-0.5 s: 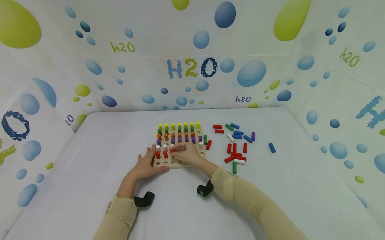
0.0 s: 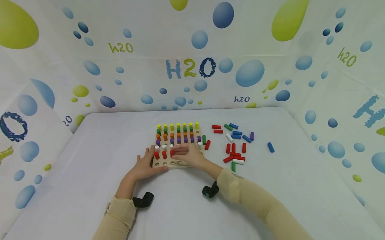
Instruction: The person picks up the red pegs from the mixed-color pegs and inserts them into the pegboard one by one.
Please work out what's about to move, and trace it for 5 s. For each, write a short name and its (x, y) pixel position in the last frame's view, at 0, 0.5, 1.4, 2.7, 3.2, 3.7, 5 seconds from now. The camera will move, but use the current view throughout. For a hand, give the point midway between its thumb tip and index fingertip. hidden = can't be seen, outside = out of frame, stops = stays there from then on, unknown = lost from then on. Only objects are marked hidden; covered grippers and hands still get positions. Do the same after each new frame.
right hand: (167, 153) (175, 150) (196, 140) (203, 141) (202, 147) (203, 151) (205, 144)

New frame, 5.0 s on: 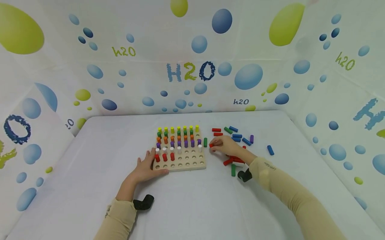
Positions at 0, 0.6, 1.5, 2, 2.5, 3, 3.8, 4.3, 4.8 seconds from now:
red wooden peg: (212, 146) (212, 141) (202, 140) (194, 143) (189, 143) (185, 142) (182, 146) (181, 150) (182, 153)
right hand: (205, 147) (205, 140) (196, 138) (189, 141) (184, 142) (179, 142) (176, 145) (176, 149) (176, 152)

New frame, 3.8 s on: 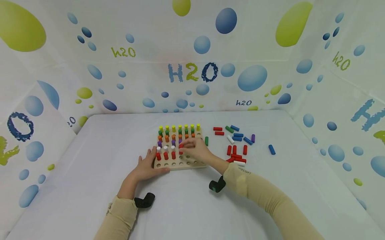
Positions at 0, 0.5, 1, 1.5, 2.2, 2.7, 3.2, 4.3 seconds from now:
red wooden peg: (181, 149) (181, 152) (181, 155) stops
right hand: (175, 147) (175, 151) (176, 154) (175, 155) (180, 151) (185, 150) (195, 150) (213, 149)

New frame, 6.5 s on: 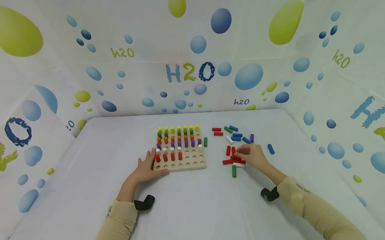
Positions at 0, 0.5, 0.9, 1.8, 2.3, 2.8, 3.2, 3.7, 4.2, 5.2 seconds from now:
red wooden peg: (236, 157) (234, 157) (233, 157) (233, 157) (235, 154) (236, 144) (232, 142) (223, 141) (213, 142) (194, 147)
right hand: (231, 153) (229, 157) (229, 158) (228, 159) (229, 155) (231, 144) (227, 141) (218, 141) (208, 142) (189, 147)

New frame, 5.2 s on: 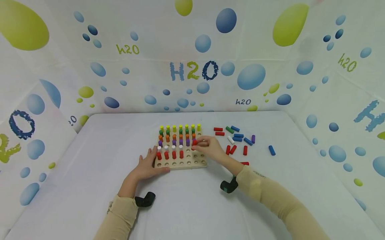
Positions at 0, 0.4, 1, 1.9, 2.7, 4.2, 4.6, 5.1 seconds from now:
red wooden peg: (194, 145) (190, 147) (189, 150) (188, 153) stops
right hand: (189, 145) (185, 147) (184, 150) (182, 154) (185, 146) (209, 130) (213, 128) (213, 125)

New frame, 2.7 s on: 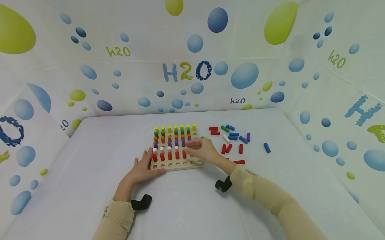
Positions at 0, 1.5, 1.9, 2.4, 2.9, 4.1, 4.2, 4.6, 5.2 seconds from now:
right hand: (181, 147) (205, 130) (208, 128) (208, 125) (206, 125) (207, 130) (207, 131) (207, 132) (205, 129)

